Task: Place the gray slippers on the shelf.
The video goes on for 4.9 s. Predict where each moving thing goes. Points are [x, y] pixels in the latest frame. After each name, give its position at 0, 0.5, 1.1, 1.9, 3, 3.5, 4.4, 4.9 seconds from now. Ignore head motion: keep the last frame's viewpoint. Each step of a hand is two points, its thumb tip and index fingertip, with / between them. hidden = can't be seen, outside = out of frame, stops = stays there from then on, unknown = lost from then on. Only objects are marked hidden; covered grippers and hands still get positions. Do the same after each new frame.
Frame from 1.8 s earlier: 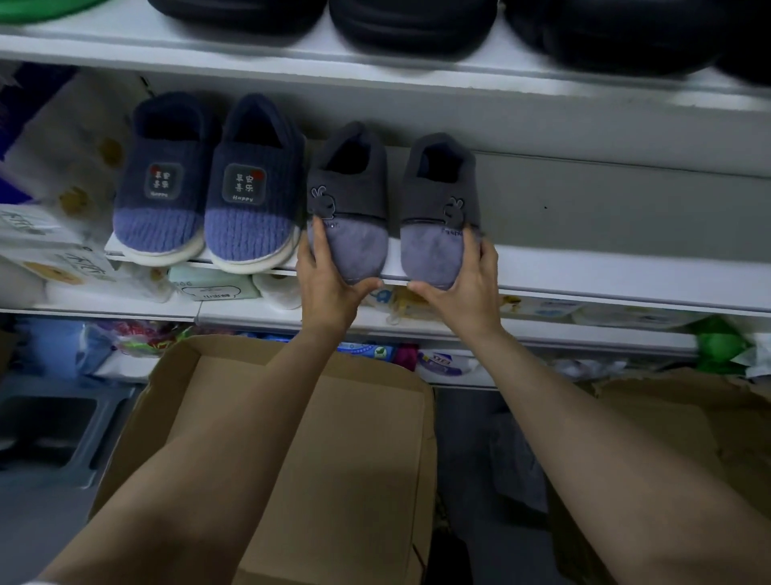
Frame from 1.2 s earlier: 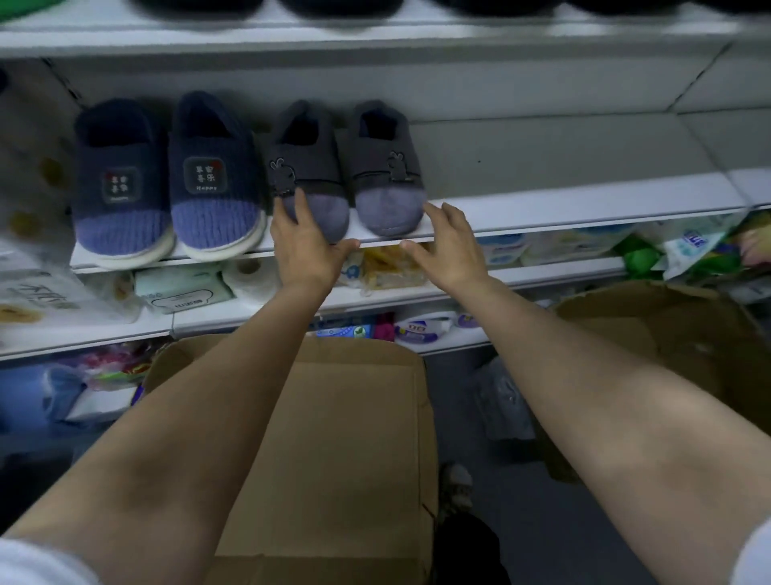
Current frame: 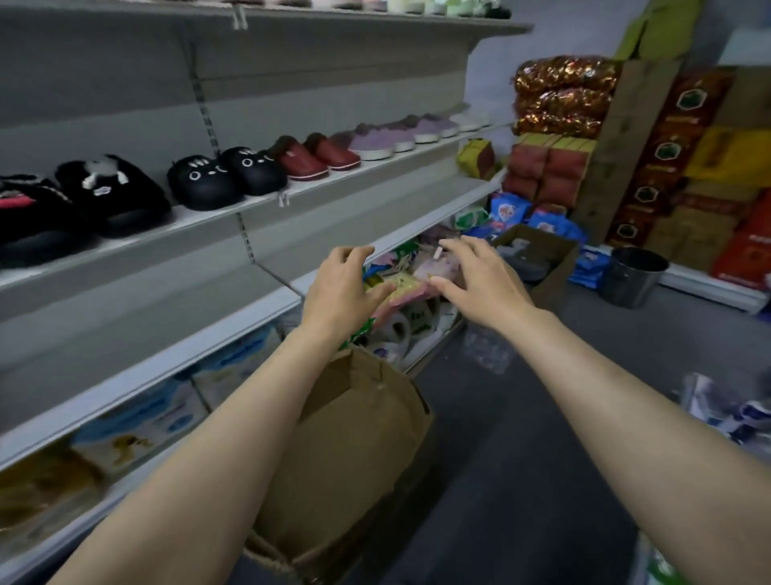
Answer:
gray ribbed bear slipper: hidden hidden [544, 222] [495, 280] [489, 297] [504, 274] [423, 311] [283, 336]
gray ribbed bear slipper: hidden hidden [560, 211] [516, 264] [529, 248] [531, 232] [444, 261] [321, 277]
left hand: [394, 280]/[371, 243] [493, 205]/[477, 187] [551, 184]/[535, 176] [516, 259]/[502, 266] [520, 278]/[511, 297] [524, 256]/[513, 268] [476, 284]/[437, 313] [336, 308]/[290, 341]
right hand: [434, 276]/[444, 239] [514, 204]/[521, 182] [566, 184]/[568, 173] [528, 255]/[532, 263] [544, 242]/[541, 249] [545, 226]/[534, 229] [468, 259]/[445, 250] [349, 275]/[330, 271]

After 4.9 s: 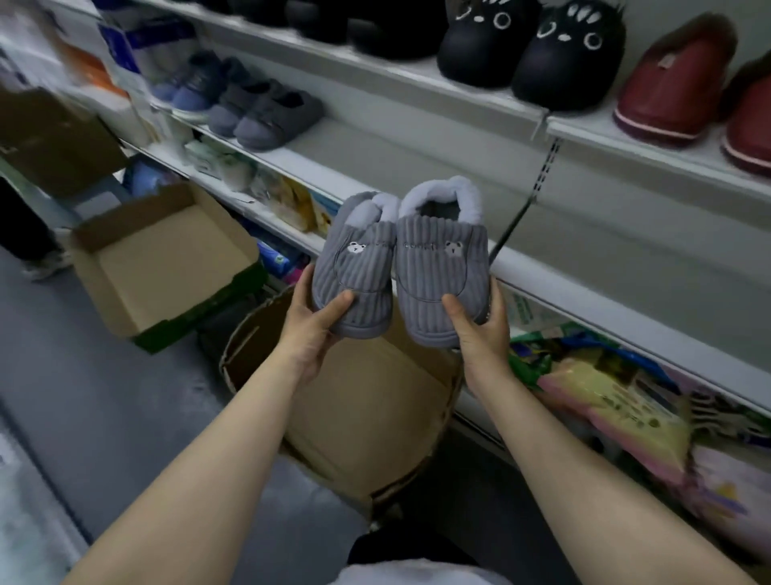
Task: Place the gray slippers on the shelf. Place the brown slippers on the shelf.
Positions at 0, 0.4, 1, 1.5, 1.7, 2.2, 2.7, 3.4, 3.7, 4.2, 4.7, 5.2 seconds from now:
gray ribbed bear slipper: [357, 263] [326, 193] [279, 139] [281, 130] [282, 134] [272, 126] [271, 123] [285, 117] [270, 104] [223, 110] hidden hidden
gray ribbed bear slipper: [442, 262] [401, 208] [339, 160] [327, 146] [326, 150] [335, 162] [333, 161] [346, 149] [345, 151] [345, 151] hidden hidden
left hand: [358, 294]/[321, 266] [319, 212]/[299, 195] [270, 153]/[271, 149] [275, 146]/[278, 142] [273, 155]/[277, 150] [266, 156]/[264, 151] [282, 176]/[269, 144] [294, 171]/[284, 138] [299, 164]/[289, 132] [403, 202]/[412, 151] outside outside
right hand: [441, 293]/[484, 272] [395, 224]/[438, 213] [312, 163]/[362, 171] [300, 147]/[347, 158] [300, 150]/[343, 160] [312, 160]/[353, 174] [292, 188]/[337, 172] [304, 174]/[346, 162] [320, 168]/[349, 158] [452, 226]/[493, 205] outside outside

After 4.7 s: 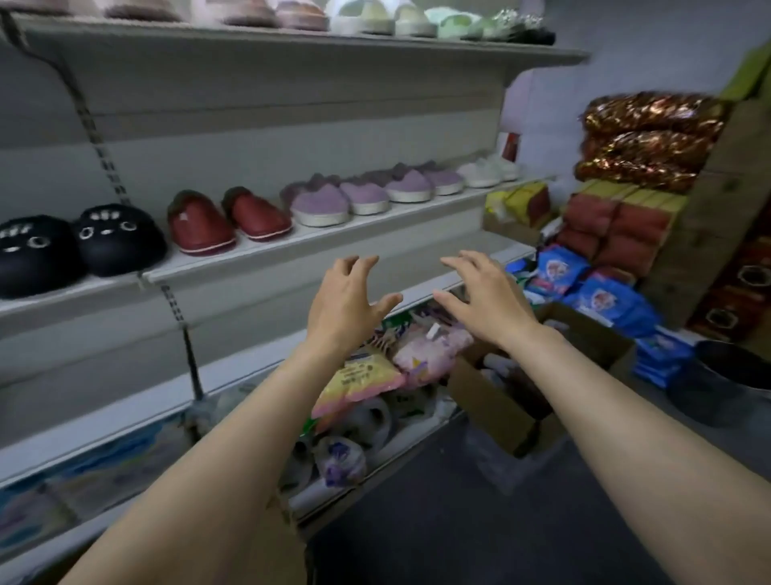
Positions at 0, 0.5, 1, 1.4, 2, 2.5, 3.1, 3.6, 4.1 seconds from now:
brown ribbed bear slipper: hidden [526, 378] [526, 378] [523, 374] [530, 369] [541, 354] [542, 341] stops
left hand: [399, 292]/[372, 253] [487, 270]/[472, 252] [519, 328]/[503, 334] [529, 375]/[510, 384] [518, 384]/[494, 401] [528, 387]/[502, 393] [529, 394]/[502, 409] [533, 403]/[520, 419] [530, 392]/[511, 418]
right hand: [436, 289]/[446, 257] [515, 271]/[525, 255] [542, 340]/[547, 334] [546, 372]/[547, 367] [547, 353]/[544, 371] [568, 347]/[557, 365] [565, 338]/[556, 353] [568, 335]/[555, 354] [569, 345]/[558, 354]

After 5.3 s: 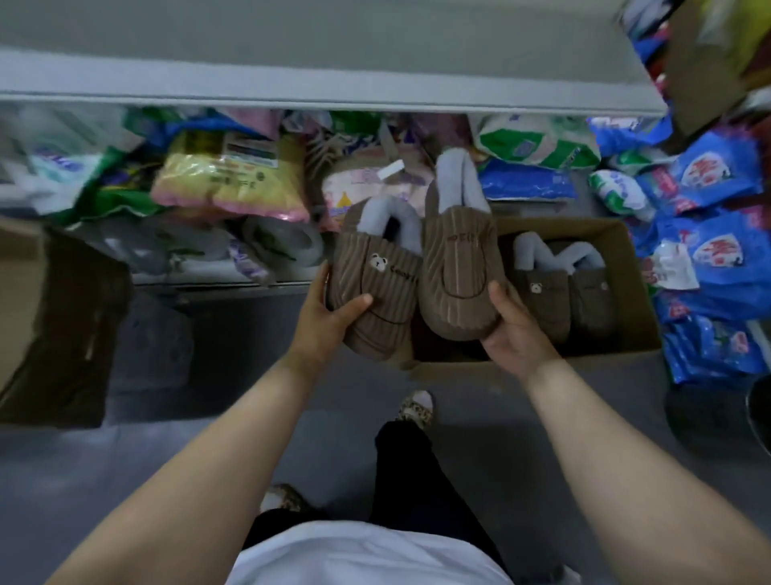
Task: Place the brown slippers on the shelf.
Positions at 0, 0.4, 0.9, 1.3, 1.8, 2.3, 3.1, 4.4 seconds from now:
brown ribbed bear slipper: [376, 276] outside outside outside outside outside outside outside
brown ribbed bear slipper: [460, 250] [182, 187] outside outside outside outside outside outside
left hand: [373, 301]/[336, 267] outside outside outside outside outside outside outside
right hand: [488, 283]/[480, 270] [194, 250]/[219, 216] outside outside outside outside outside outside

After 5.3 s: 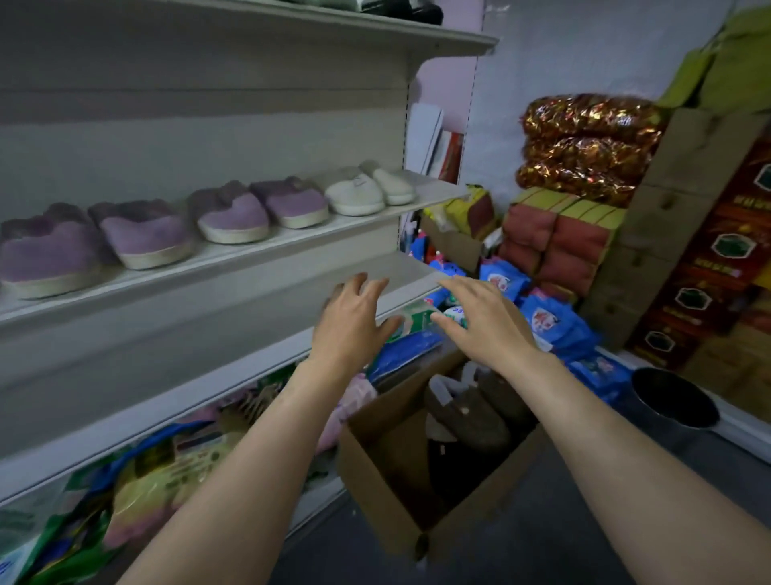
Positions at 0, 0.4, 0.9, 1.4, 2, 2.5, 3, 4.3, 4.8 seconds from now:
brown ribbed bear slipper: [465, 414] [465, 414] [465, 414] [463, 409] [463, 404] [443, 406] [323, 518] outside outside
brown ribbed bear slipper: [502, 393] [502, 393] [502, 393] [491, 387] [489, 382] [480, 373] [372, 433] outside outside
left hand: [402, 314]/[384, 273] [451, 288]/[435, 265] [483, 381]/[459, 382] [491, 411]/[465, 441] [484, 407]/[469, 431] [463, 413]/[434, 421] [367, 549]/[300, 566] outside outside
right hand: [435, 311]/[442, 275] [482, 289]/[484, 270] [510, 374]/[508, 366] [510, 397]/[517, 389] [502, 394]/[508, 389] [503, 389]/[498, 370] [408, 465]/[402, 422] outside outside

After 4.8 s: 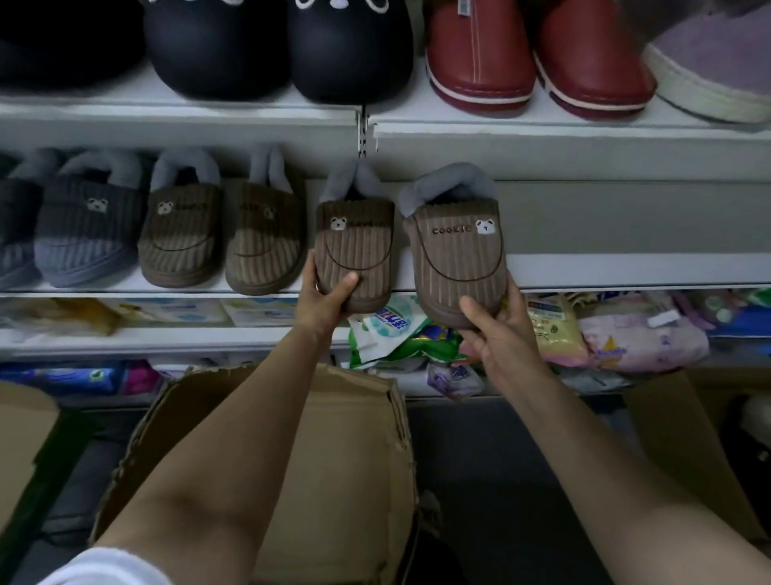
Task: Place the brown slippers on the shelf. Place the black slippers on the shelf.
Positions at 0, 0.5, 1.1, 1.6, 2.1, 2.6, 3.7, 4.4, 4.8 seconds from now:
brown ribbed bear slipper: [354, 236] [349, 238] [349, 235] [346, 221] [346, 222] [346, 222] hidden hidden hidden
brown ribbed bear slipper: [455, 245] [433, 237] [428, 240] [421, 226] [423, 227] [423, 227] hidden hidden hidden
left hand: [358, 279]/[322, 256] [352, 288]/[304, 272] [381, 305]/[322, 256] [377, 289]/[319, 242] [420, 303]/[390, 245] outside outside outside outside/[750, 460]
right hand: [460, 305]/[493, 270] [436, 282]/[461, 257] [409, 308]/[471, 256] [401, 291]/[462, 242] [478, 302]/[492, 265] outside outside outside outside

